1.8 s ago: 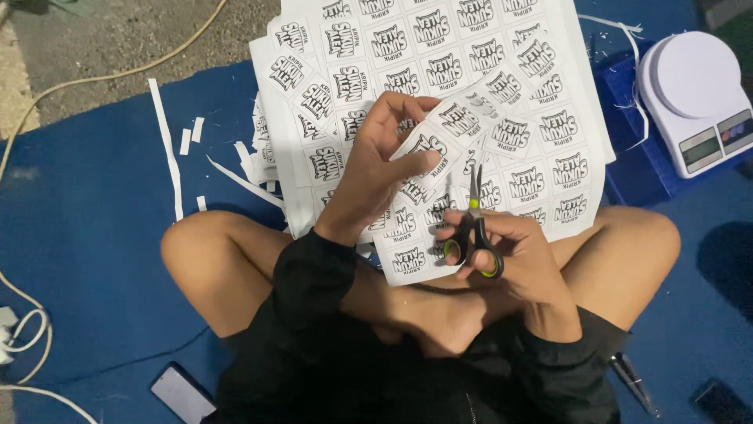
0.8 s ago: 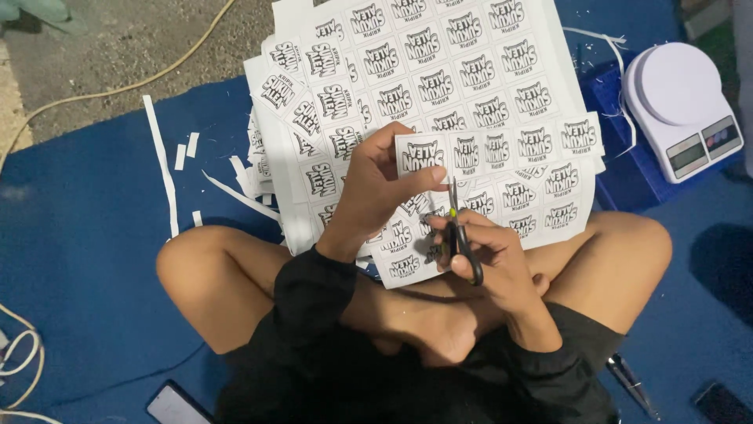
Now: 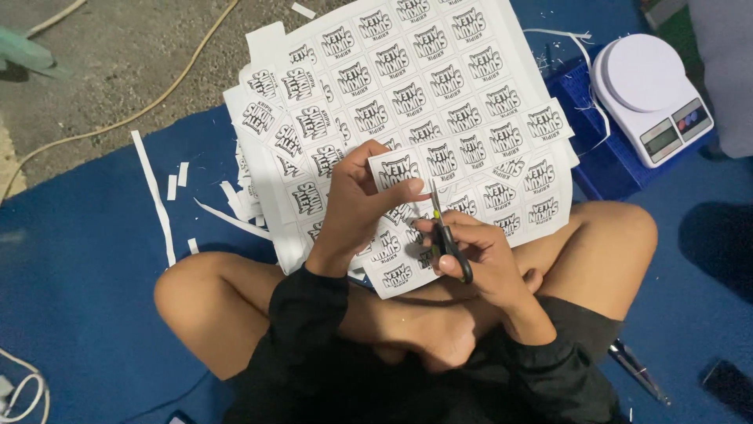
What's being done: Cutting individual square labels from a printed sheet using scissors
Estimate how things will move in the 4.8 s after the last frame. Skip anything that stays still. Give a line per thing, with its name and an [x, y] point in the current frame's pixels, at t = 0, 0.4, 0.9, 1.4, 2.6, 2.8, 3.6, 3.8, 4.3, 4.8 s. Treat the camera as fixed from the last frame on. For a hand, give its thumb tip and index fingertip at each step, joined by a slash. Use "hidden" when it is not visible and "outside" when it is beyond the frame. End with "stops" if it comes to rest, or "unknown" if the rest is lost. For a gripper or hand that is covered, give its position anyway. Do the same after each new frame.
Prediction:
strip of printed labels: [468, 151] [469, 151] [467, 151] [465, 154] [461, 154] [461, 155] [466, 168] stops
left hand: [429, 184]/[406, 173] [424, 189]/[403, 177] [420, 188]/[401, 177] [420, 189]/[401, 180] [418, 185]/[403, 179] [417, 189]/[402, 182] [418, 192]/[405, 186] stops

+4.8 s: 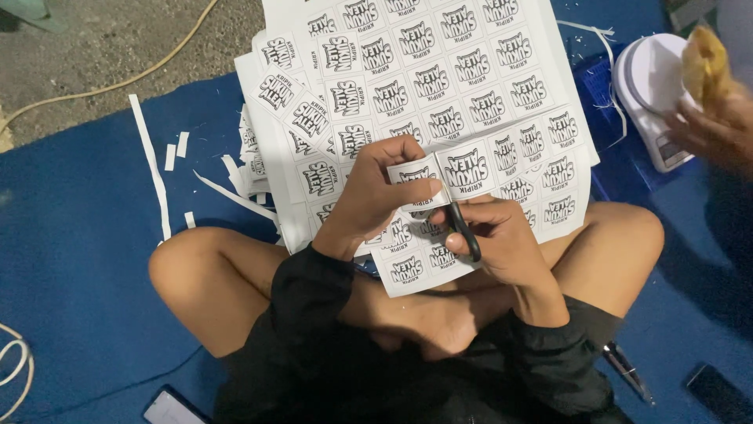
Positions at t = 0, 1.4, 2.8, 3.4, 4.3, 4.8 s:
black and green scissors: [455, 212] [508, 199] [456, 216] stops
strip of printed labels: [487, 158] [478, 133] [479, 138] [468, 142] [465, 149] [469, 150]
left hand: [437, 180]/[424, 174] [436, 165]/[437, 145] [429, 165]/[413, 152] [435, 166]/[425, 151] [425, 178]/[428, 142] [434, 180]/[442, 138]
right hand: [440, 249]/[435, 224] [515, 241]/[479, 163] [457, 249]/[436, 221] [448, 251]/[432, 224] [450, 258]/[433, 225] [445, 258]/[432, 228]

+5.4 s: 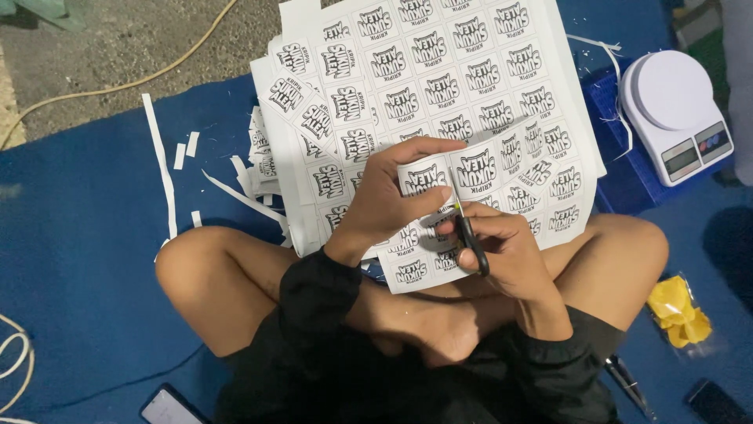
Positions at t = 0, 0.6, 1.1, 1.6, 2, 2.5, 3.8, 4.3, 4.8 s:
black and green scissors: [462, 219] [463, 212] [460, 213] [456, 223] [535, 212] [560, 203] [483, 317] [481, 335] [481, 335]
strip of printed labels: [482, 163] [486, 165] [483, 167] [478, 165] [466, 156] [497, 149] [445, 121] [448, 119] [442, 117]
left hand: [449, 184]/[455, 141] [449, 187]/[456, 142] [451, 185]/[457, 139] [449, 174]/[446, 159] [440, 157]/[436, 155] [408, 165]/[438, 110] [431, 147]/[425, 136] [432, 143]/[428, 127] [424, 142]/[425, 127]
right hand: [453, 261]/[441, 230] [453, 246]/[444, 221] [450, 254]/[445, 228] [437, 255]/[435, 231] [547, 263]/[505, 196] [574, 253]/[525, 163] [516, 345]/[466, 296] [506, 359]/[495, 336] [490, 340]/[465, 318]

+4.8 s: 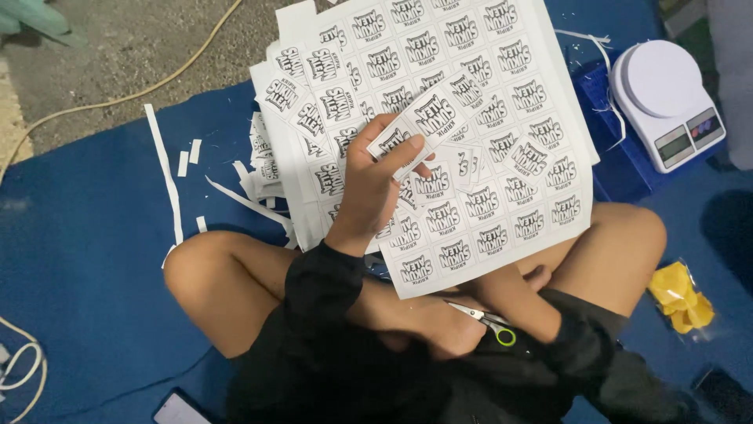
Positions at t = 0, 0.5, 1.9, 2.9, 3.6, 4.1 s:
black and green scissors: [485, 319] [485, 319] [485, 319] [469, 328] [462, 222] [461, 215]
strip of printed labels: [435, 115] [430, 118] [427, 117] [460, 137] [469, 141] [472, 147]
cut square label: hidden [472, 188] [506, 141] hidden hidden hidden
left hand: [419, 140]/[420, 126] [411, 145]/[405, 122] [410, 152]/[409, 131] [429, 156]/[431, 142] [434, 166]/[429, 169] [441, 176]/[434, 162]
right hand: [493, 333]/[468, 312] [469, 208]/[484, 179] [490, 138]/[506, 130] [507, 356]/[469, 319] [453, 258]/[439, 235] [453, 254]/[446, 239]

